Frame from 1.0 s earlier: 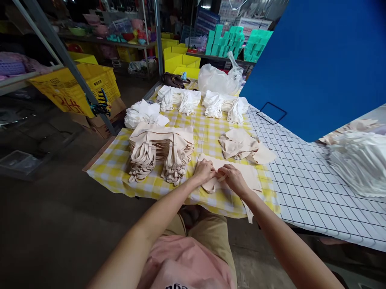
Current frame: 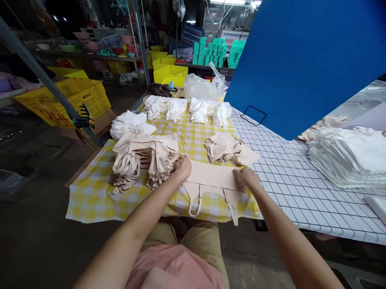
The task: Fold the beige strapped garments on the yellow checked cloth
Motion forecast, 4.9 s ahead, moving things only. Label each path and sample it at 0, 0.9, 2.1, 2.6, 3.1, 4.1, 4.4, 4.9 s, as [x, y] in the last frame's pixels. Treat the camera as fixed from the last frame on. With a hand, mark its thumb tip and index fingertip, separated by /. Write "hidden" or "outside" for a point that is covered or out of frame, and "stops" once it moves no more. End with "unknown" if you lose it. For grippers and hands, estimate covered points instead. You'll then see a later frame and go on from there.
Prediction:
beige strapped camisole: [214, 177] [241, 138] [212, 187] [215, 197] [178, 163] [155, 142] [153, 139] [150, 142]
left hand: [184, 161]/[185, 159] [209, 122]/[205, 120] [179, 190]/[181, 194] [178, 202]/[186, 205] [109, 143]/[121, 152] [128, 130]/[129, 135] [130, 130]/[128, 125] [145, 151]/[148, 144]
right hand: [236, 170]/[238, 173] [280, 134]/[282, 135] [245, 203]/[243, 203] [252, 213]/[246, 211] [230, 152]/[230, 153] [177, 133]/[178, 137] [173, 131]/[174, 128] [158, 145]/[154, 144]

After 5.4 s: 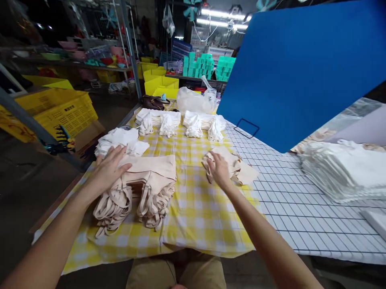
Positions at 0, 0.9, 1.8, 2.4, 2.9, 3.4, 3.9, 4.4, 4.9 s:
beige strapped camisole: [218, 163] [218, 163] [220, 142] [225, 182] [207, 183] [224, 197] [218, 198] [221, 197] [208, 196]
left hand: [130, 162]/[128, 147] [219, 170]/[219, 177] [216, 129]/[224, 133] [200, 150]/[214, 150] [226, 171]/[233, 174] [235, 208]/[233, 205] [212, 180]/[208, 187] [212, 170]/[204, 177] [201, 174]/[199, 184]
right hand: [207, 160]/[206, 153] [217, 185]/[213, 187] [249, 140]/[226, 143] [234, 153]/[240, 160] [209, 184]/[207, 182] [233, 175]/[225, 181] [235, 191]/[238, 189] [231, 195]/[227, 181] [216, 190]/[217, 190]

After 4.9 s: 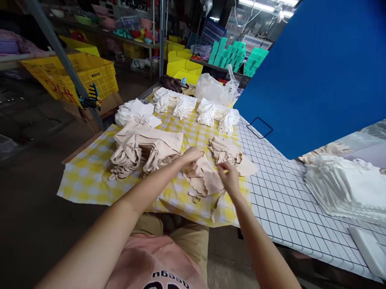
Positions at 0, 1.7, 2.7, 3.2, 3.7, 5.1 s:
beige strapped camisole: [204, 177] [243, 171] [290, 191] [304, 210] [230, 206] [211, 178]
left hand: [203, 154]/[199, 161] [216, 152]/[218, 154] unknown

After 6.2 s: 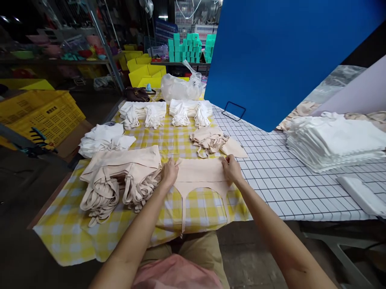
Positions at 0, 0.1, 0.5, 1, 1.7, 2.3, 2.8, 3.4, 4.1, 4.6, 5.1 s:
left hand: [174, 166]/[173, 164] [175, 165]/[175, 159] [187, 177]/[181, 165] [188, 176]/[183, 163] [236, 200]/[229, 181] [235, 201]/[229, 181] [254, 201]/[253, 209] [223, 187]/[225, 189] [210, 178]/[213, 179] [213, 177]/[213, 179] [213, 177]/[213, 179]
right hand: [224, 162]/[223, 160] [223, 163]/[222, 157] [221, 172]/[221, 163] [221, 172]/[219, 164] [226, 227]/[226, 230] [276, 237]/[272, 239] [251, 194]/[246, 195] [236, 190]/[233, 192] [221, 178]/[222, 180] [220, 178]/[215, 178] [221, 175]/[215, 178]

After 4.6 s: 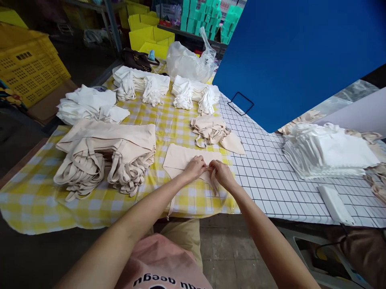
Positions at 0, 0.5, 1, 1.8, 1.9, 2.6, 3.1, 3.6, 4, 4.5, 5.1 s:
left hand: [207, 168]/[207, 170] [208, 168]/[207, 170] [208, 167]/[207, 170] [204, 174]/[206, 174] [202, 176]/[206, 175] [180, 189]/[182, 173] [180, 189]/[183, 175] [179, 191]/[185, 181] [181, 191]/[180, 192] [178, 182]/[180, 186] [181, 169]/[182, 170]
right hand: [215, 170]/[210, 170] [217, 168]/[209, 169] [214, 166]/[207, 168] [228, 177]/[223, 173] [231, 186]/[228, 181] [159, 223]/[160, 225] [185, 228]/[180, 219] [178, 190]/[179, 199] [173, 195]/[175, 208] [178, 187]/[181, 177] [190, 169]/[187, 172]

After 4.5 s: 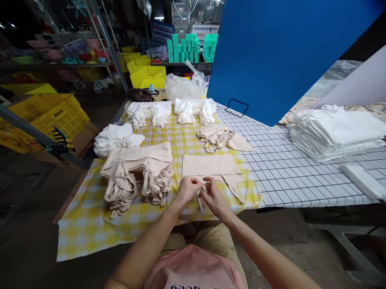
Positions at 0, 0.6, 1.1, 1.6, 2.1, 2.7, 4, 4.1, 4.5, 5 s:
beige strapped camisole: [210, 168] [211, 166] [211, 165] [212, 166] [212, 166] [211, 166] [219, 141] [220, 143] [215, 187] [220, 183]
left hand: [200, 185]/[203, 189] [199, 175]/[201, 176] [200, 172]/[201, 172] [201, 171]/[200, 174] [199, 171]/[200, 174] [191, 170]/[198, 167] [191, 138]/[187, 140] [191, 142]/[188, 143] [186, 198]/[194, 195] [185, 187]/[195, 187]
right hand: [201, 190]/[202, 181] [208, 173]/[205, 176] [207, 170]/[203, 172] [202, 169]/[199, 171] [204, 170]/[201, 172] [214, 179]/[212, 181] [243, 141]/[242, 142] [246, 146]/[245, 146] [250, 200]/[240, 195] [254, 185]/[248, 184]

